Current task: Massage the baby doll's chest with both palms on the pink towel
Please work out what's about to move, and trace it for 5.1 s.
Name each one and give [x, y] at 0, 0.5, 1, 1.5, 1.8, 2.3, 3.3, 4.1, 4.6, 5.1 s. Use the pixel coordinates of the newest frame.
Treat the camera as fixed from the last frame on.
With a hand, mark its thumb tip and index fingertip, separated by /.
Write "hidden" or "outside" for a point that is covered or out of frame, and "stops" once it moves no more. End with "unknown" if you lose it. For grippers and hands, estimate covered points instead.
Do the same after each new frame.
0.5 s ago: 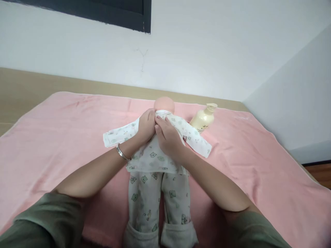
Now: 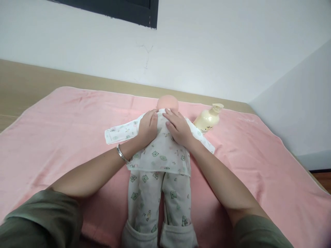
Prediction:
baby doll in white printed pajamas: [161, 157] [160, 157] [158, 157] [157, 157] [158, 157] [156, 158] stops
left hand: [155, 112]/[159, 110] [156, 114]/[161, 114] [156, 116]/[161, 114] [156, 118]/[160, 114] [159, 119]/[164, 114] [161, 117]/[163, 115] [160, 119]/[162, 117] [161, 119]/[163, 120] [163, 121]/[164, 116] [158, 117]/[161, 112]
right hand: [166, 120]/[161, 112] [163, 127]/[160, 115] [163, 128]/[160, 116] [166, 127]/[165, 116] [175, 117]/[170, 113] [168, 124]/[166, 119] [166, 128]/[170, 117] [168, 126]/[166, 116] [169, 122]/[170, 111] [165, 132]/[167, 119]

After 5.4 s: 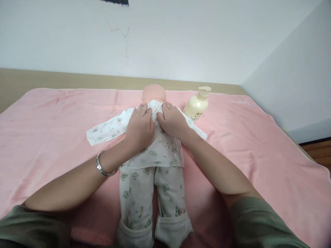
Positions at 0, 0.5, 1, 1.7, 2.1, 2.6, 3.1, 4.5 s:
left hand: [150, 117]/[153, 113] [148, 116]/[147, 118] unknown
right hand: [160, 111]/[161, 107] [157, 116]/[156, 109] [152, 130]/[151, 113] [158, 114]/[158, 102] [154, 121]/[155, 108] [156, 116]/[160, 104] [157, 115]/[158, 103] [154, 118]/[153, 107]

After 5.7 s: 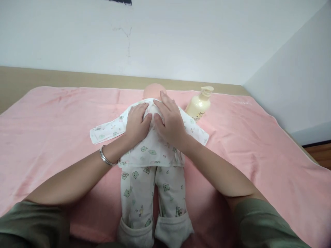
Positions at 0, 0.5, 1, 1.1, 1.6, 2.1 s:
right hand: [157, 115]/[150, 104] [154, 118]/[147, 107] [152, 113]/[148, 108] [155, 110]/[151, 106] [214, 68]/[224, 45] [192, 81]/[192, 91]

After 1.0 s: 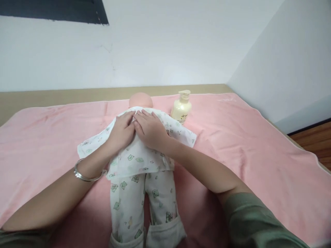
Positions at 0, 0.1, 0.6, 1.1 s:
left hand: [136, 120]/[142, 113] [137, 116]/[141, 109] [159, 76]/[173, 84] [173, 76]/[179, 84]
right hand: [136, 121]/[133, 117] [138, 118]/[134, 115] [183, 74]/[188, 54] [170, 86]/[172, 96]

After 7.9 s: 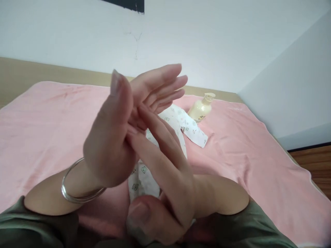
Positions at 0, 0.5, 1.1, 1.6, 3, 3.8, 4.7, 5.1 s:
left hand: [109, 66]/[184, 69] [154, 105]/[158, 101] [151, 111]/[156, 106] [149, 113]/[154, 107] [149, 113]/[154, 107] [150, 114]/[155, 107] [160, 119]/[160, 108] [157, 112]/[160, 107]
right hand: [128, 190]/[120, 127] [161, 112]/[154, 112] [157, 115]/[153, 106] [159, 125]/[154, 113] [163, 114]/[164, 103] [155, 126]/[151, 113] [163, 113]/[163, 102] [162, 123]/[158, 110]

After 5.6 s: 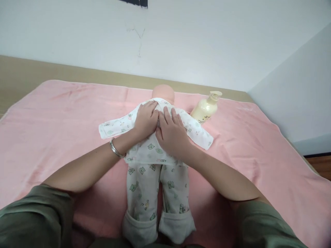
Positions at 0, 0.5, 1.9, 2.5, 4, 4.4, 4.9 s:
left hand: [156, 109]/[161, 105] [158, 111]/[159, 104] [158, 112]/[158, 104] [157, 112]/[158, 106] [160, 115]/[159, 106] [160, 114]/[159, 105] [162, 119]/[164, 109]
right hand: [159, 124]/[159, 110] [164, 118]/[167, 107] [166, 113]/[168, 104] [165, 119]/[166, 110] [166, 117]/[167, 121] [167, 113]/[167, 111] [167, 114]/[167, 114]

